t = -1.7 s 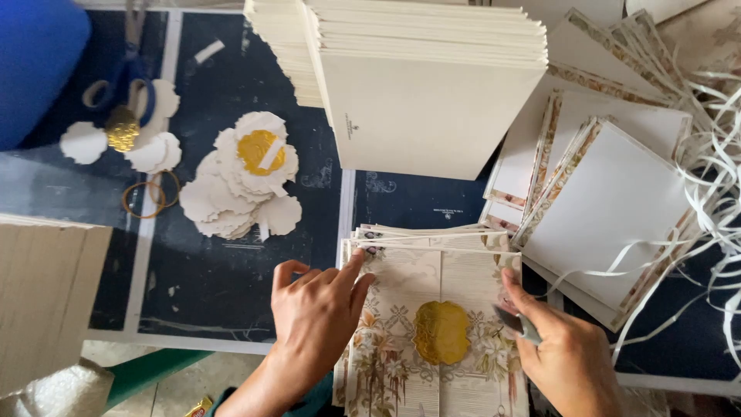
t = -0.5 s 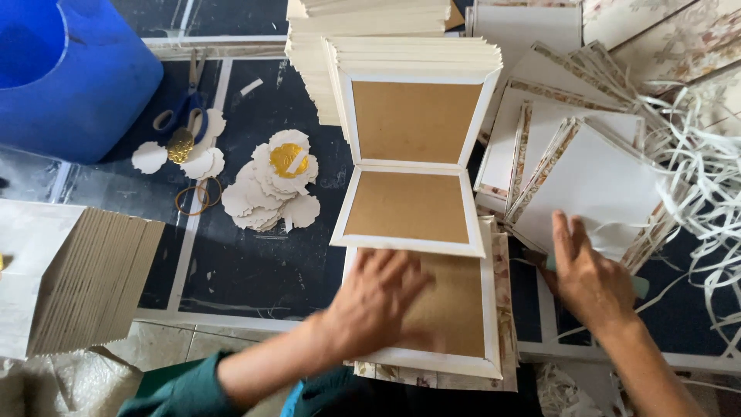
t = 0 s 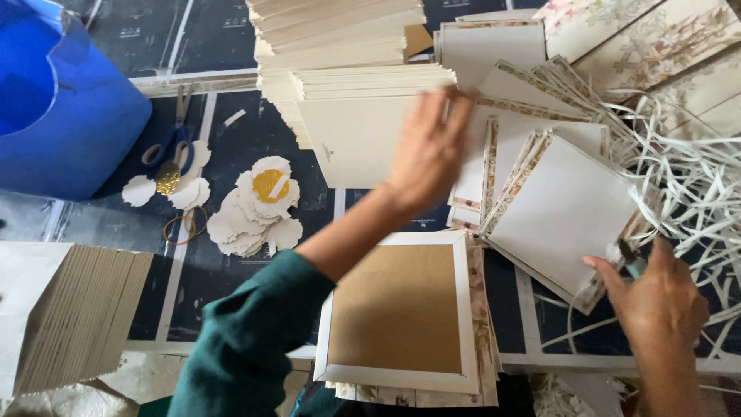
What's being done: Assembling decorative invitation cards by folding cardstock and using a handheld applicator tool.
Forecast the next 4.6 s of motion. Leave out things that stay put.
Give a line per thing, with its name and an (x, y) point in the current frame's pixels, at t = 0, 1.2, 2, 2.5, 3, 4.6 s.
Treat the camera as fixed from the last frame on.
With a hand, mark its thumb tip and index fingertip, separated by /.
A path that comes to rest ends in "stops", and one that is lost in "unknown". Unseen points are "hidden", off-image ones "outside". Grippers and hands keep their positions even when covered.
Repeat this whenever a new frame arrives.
teal-handled snips tool: (632, 259) hidden hidden hidden (565, 281) (567, 309)
floral gatefold cover with gold seal: (564, 214) (519, 200) (333, 113) (255, 171) (415, 267) (406, 300)
white tape backing strip: hidden (596, 97) (461, 202) hidden hidden hidden
left hand: (466, 127)/(477, 93) (492, 186)/(488, 109) (247, 157)/(245, 109) (164, 203)/(150, 149) (328, 222)/(357, 185) (335, 285)/(326, 255)
right hand: (589, 261)/(660, 241) (573, 127)/(569, 76) (579, 206)/(558, 186) unknown

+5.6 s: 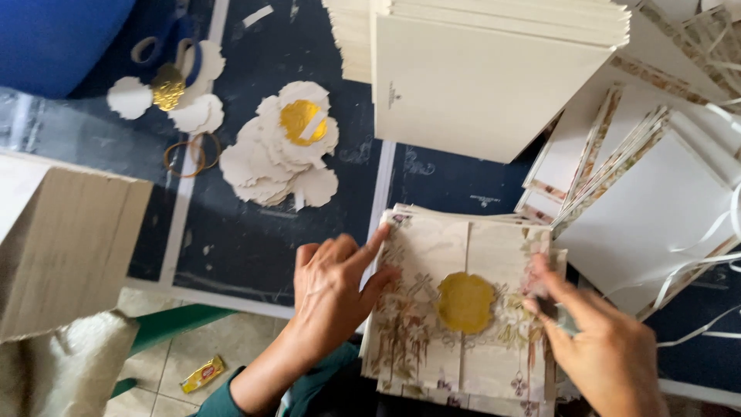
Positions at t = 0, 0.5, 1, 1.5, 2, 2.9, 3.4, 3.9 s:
teal-handled snips tool: (556, 314) (546, 318) (549, 325) (552, 332) (503, 311) (506, 298) (506, 307) (593, 314)
stack of floral invitations with gold seals: (461, 324) (438, 340) (518, 367) (466, 296) (379, 353) outside stops
cream backing board with brown centre: (486, 90) (486, 90) (486, 90) (486, 90) (486, 90) (486, 90) (463, 100) (443, 243)
floral gatefold cover with gold seal: (465, 302) (442, 313) outside (449, 368) (367, 376) outside stops
left hand: (393, 271)/(386, 227) (401, 269)/(400, 254) outside/(360, 252) (397, 341)/(350, 203) (309, 380)/(324, 330) outside (413, 94)/(432, 20) (393, 290)/(400, 286)
right hand: (530, 313)/(539, 261) (517, 307)/(518, 297) (564, 366)/(588, 291) (491, 335)/(518, 310) (469, 316)/(482, 292) (482, 303)/(474, 272) (484, 306)/(483, 282) (543, 308)/(631, 284)

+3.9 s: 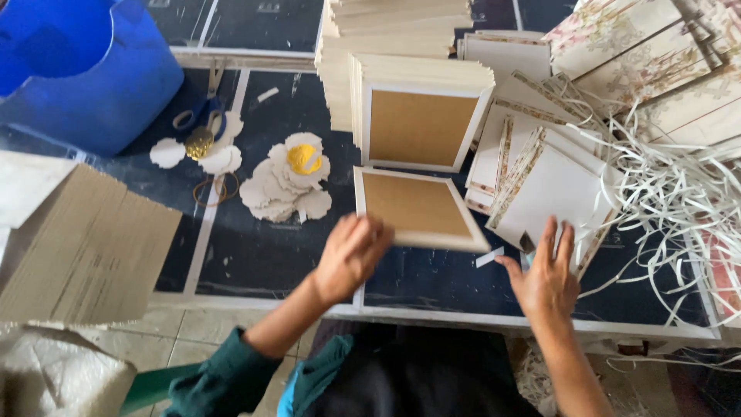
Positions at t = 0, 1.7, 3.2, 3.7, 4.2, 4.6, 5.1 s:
teal-handled snips tool: (530, 250) hidden hidden hidden (590, 300) (509, 274) (498, 265)
cream backing board with brown centre: (417, 208) (423, 271) (423, 271) (423, 271) (423, 271) hidden hidden
floral gatefold cover with gold seal: (556, 203) (433, 229) (414, 201) (499, 216) (521, 287) (430, 269) (424, 265)
left hand: (386, 235)/(391, 233) (379, 243)/(393, 196) (345, 200)/(378, 191) (394, 192)/(426, 193) (397, 258)/(394, 224) (377, 259)/(367, 235) (370, 257)/(365, 234)
right hand: (498, 256)/(547, 221) (478, 264)/(463, 242) unknown

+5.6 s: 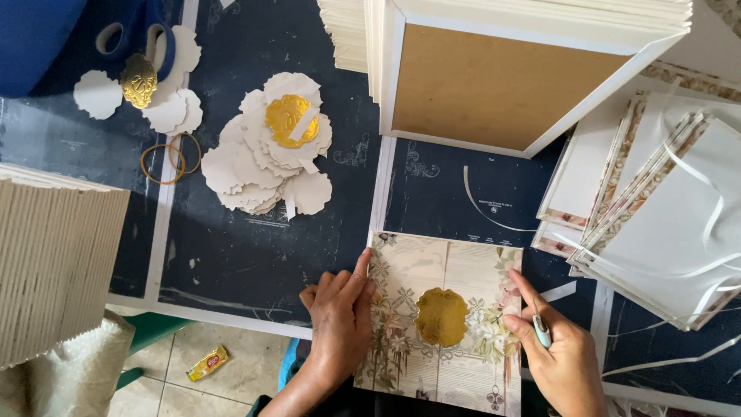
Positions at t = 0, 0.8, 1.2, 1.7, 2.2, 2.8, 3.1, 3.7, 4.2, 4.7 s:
teal-handled snips tool: (541, 329) (662, 288) (736, 336) (637, 315) (625, 358) (608, 348) (625, 142) (568, 327) (650, 242) (720, 155)
cream backing board with brown centre: (498, 90) (510, 102) (514, 106) (429, 301) (445, 338) (449, 359) stops
small bunch of cream backing boards: hidden hidden hidden (500, 102) (500, 102) (500, 102) (508, 107) (455, 212) (486, 178) (428, 217)
left hand: (369, 288)/(365, 255) (470, 72)/(519, 38) (450, 60)/(505, 43) (417, 341)/(426, 342) (400, 375)/(402, 351) (438, 306)/(437, 253) (446, 129)/(380, 36) (343, 185)/(362, 170) (325, 165)/(378, 164) (356, 240)/(363, 199)
right hand: (510, 318)/(516, 272) (663, 299)/(658, 270) (694, 300)/outside (659, 313)/(648, 285) (577, 327)/(627, 301) (556, 328)/(591, 276) (577, 138)/(619, 93) (527, 321)/(533, 275) (583, 259)/(588, 162) (682, 113)/(626, 63)

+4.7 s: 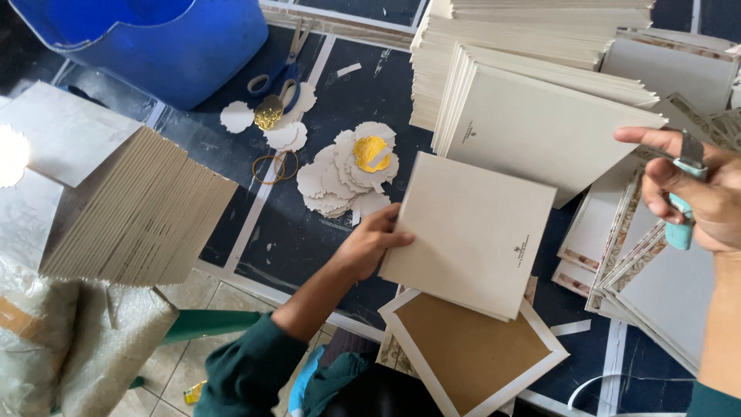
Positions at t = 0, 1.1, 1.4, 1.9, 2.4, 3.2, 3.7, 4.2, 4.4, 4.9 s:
teal-handled snips tool: (683, 195) (591, 187) (609, 233) (638, 311) outside hidden hidden (652, 371) (655, 361) (675, 368)
floral gatefold cover with gold seal: (396, 351) (396, 351) (396, 351) (440, 359) (500, 370) outside outside (525, 364) stops
cream backing board with brown centre: (475, 351) (478, 336) (463, 350) (506, 303) (501, 365) (461, 408) (457, 363) (464, 321) stops
small bunch of cream backing boards: (469, 235) (458, 180) (468, 169) (468, 169) (468, 169) (455, 236) (564, 230) (524, 164) (517, 166) (510, 180)
floral gatefold cover with gold seal: (677, 295) (677, 295) (677, 295) (677, 295) (677, 295) (677, 295) (677, 295) (677, 295) (677, 295) (703, 289)
white scalloped seal: (370, 206) (370, 206) (370, 206) (370, 206) (342, 283) (287, 228) stops
left hand: (412, 238)/(419, 214) (463, 286)/(485, 271) (416, 366)/(436, 355) (470, 254)/(468, 221) (343, 288)/(331, 248) (441, 258)/(441, 262) (512, 263)/(545, 240) (495, 257)/(524, 223) (524, 199)/(568, 151) (662, 241)/(638, 251)
right hand: (653, 162)/(620, 135) (548, 167)/(556, 169) (551, 253)/(567, 227) (588, 303)/(611, 280) (588, 405)/(587, 385) outside outside (614, 349)/(693, 313) (678, 352)/(665, 329) (634, 345)/(680, 321)

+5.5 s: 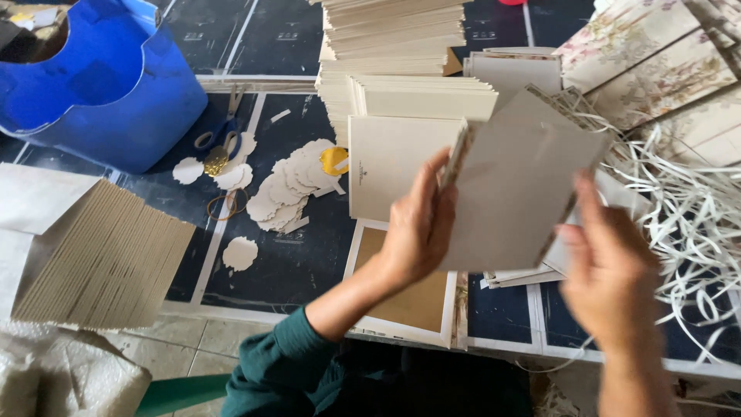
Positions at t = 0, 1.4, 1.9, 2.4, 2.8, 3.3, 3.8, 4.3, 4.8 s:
teal-handled snips tool: hidden hidden (507, 252) (493, 287) (486, 306) (476, 295) (472, 295) (470, 264) (470, 202)
floral gatefold cover with gold seal: (515, 197) (363, 205) (412, 228) (406, 275) (402, 303) stops
left hand: (447, 192)/(449, 155) (307, 227)/(325, 197) (346, 226)/(377, 211) (378, 311)/(362, 265) (355, 291)/(346, 266) (349, 286)/(346, 264) (349, 290)/(345, 267) (362, 235)/(349, 228) (368, 192)/(343, 164)

